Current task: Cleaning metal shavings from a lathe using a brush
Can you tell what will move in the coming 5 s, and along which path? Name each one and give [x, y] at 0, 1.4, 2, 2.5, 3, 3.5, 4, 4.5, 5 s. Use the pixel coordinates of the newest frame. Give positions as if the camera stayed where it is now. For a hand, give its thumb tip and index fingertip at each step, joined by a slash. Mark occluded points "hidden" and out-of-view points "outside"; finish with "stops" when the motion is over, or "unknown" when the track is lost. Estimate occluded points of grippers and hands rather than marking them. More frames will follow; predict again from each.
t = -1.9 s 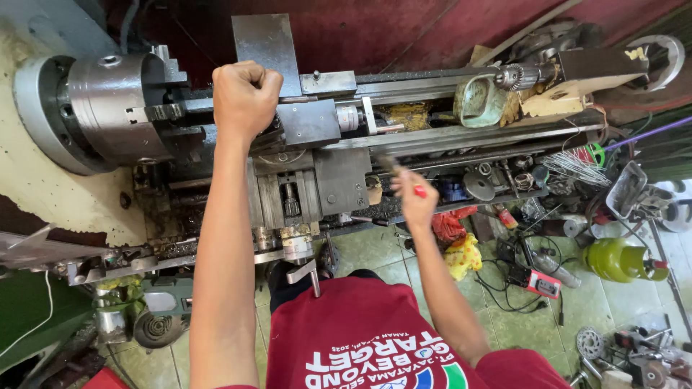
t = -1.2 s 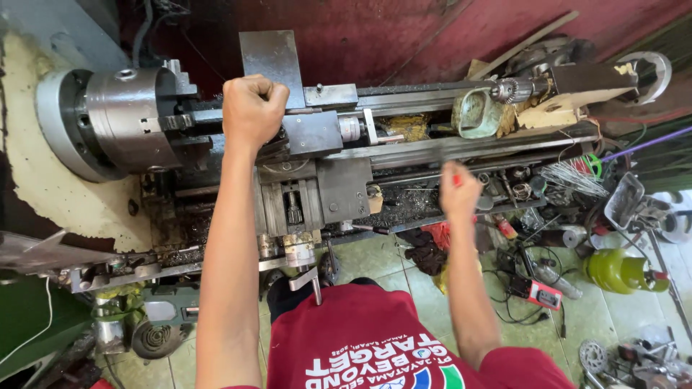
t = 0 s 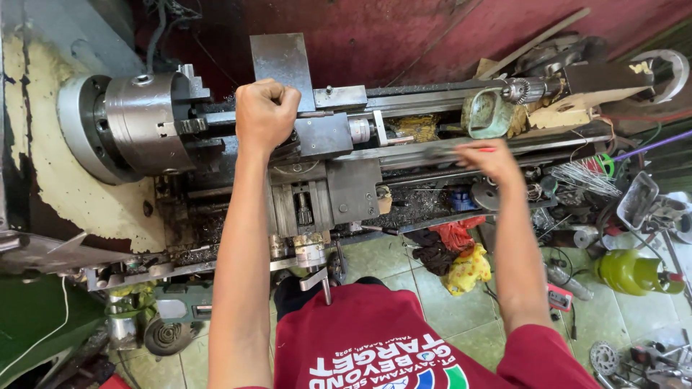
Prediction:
small brush with red handle: [463, 151] [445, 162] [453, 160] [427, 169] stops
right hand: [458, 152]/[458, 147] [444, 166]/[441, 159] [445, 164]/[445, 159] [421, 174]/[424, 164] [414, 176]/[415, 167] stops

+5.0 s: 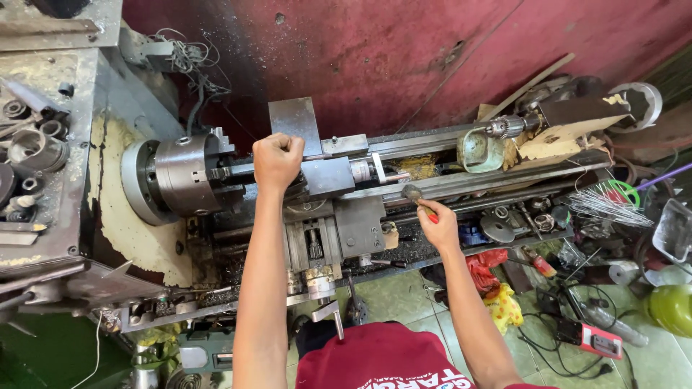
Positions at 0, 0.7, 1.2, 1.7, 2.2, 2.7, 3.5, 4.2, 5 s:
small brush with red handle: [422, 204] [420, 200] [422, 200] [422, 201] [423, 201] [417, 202] [409, 206] [423, 202] [458, 189]
right hand: [419, 211]/[417, 203] [418, 204]/[416, 200] [420, 203]/[417, 200] [422, 204]/[417, 201] [422, 202]/[418, 199] [412, 207]/[408, 203] [401, 213]/[402, 207] [416, 210]/[417, 204] [455, 192]/[455, 190]

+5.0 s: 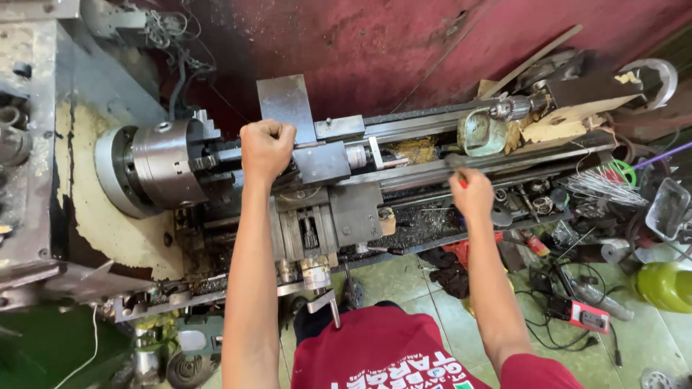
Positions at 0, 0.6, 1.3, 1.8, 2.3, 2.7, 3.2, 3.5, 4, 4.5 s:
small brush with red handle: [457, 173] [469, 176] [448, 175] [449, 176] [423, 170] [405, 182] [427, 179] [437, 180] [431, 178] [443, 181]
right hand: [454, 176]/[454, 174] [467, 180]/[466, 175] [437, 180]/[441, 177] [445, 179]/[446, 175] [419, 168]/[419, 169] [405, 182]/[402, 182] [421, 180]/[419, 181] [432, 180]/[431, 181] [427, 184]/[427, 177] [435, 188]/[436, 182]

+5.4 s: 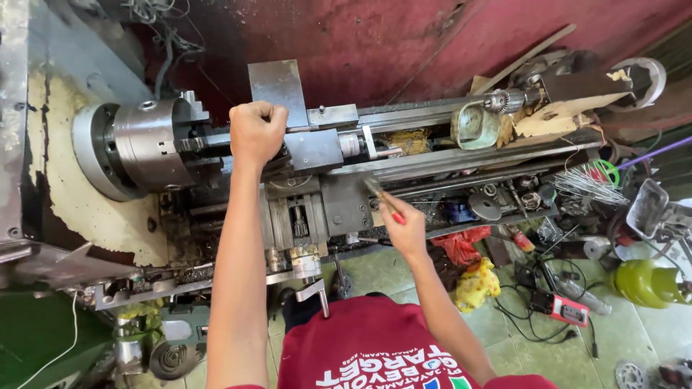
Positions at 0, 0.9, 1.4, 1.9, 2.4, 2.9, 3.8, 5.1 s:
small brush with red handle: [385, 201] [385, 211] [385, 207] [387, 208] [381, 214] [381, 215] [374, 194] [372, 225]
right hand: [378, 209]/[378, 198] [382, 216]/[380, 209] [383, 212]/[380, 204] [381, 216]/[381, 210] [376, 220]/[373, 214] [375, 222]/[374, 214] [368, 203]/[366, 193] [369, 236]/[366, 227]

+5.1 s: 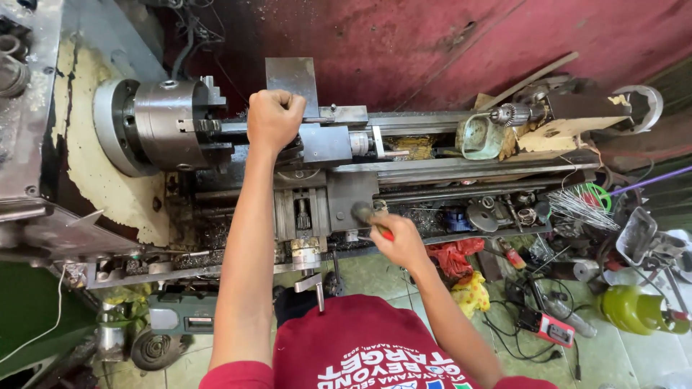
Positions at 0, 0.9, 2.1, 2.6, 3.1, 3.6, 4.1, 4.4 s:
small brush with red handle: [374, 221] [368, 197] [364, 236] [358, 187] [351, 211] [348, 216] [347, 203] [347, 226]
right hand: [371, 232]/[368, 224] [362, 203]/[360, 196] [362, 248]/[358, 239] [355, 197]/[353, 185] [348, 219]/[348, 216] [346, 227]/[343, 221] [342, 211]/[340, 205] [347, 238]/[345, 232]

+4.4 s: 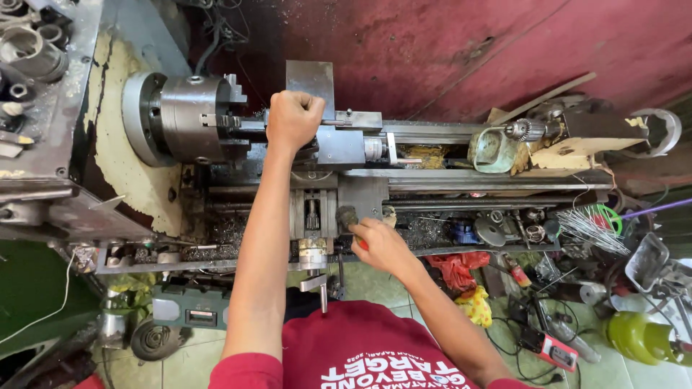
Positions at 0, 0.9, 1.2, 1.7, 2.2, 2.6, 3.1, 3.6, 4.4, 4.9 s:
small brush with red handle: [355, 230] [354, 219] [359, 249] [371, 231] [370, 206] [359, 233] [366, 197] [357, 237] [364, 210] [354, 236]
right hand: [354, 242]/[353, 237] [360, 228]/[350, 216] [362, 259]/[354, 249] [373, 244]/[366, 226] [369, 214]/[362, 198] [365, 245]/[356, 229] [362, 203]/[358, 187] [361, 244]/[349, 234] [361, 213]/[358, 203] [358, 247]/[349, 232]

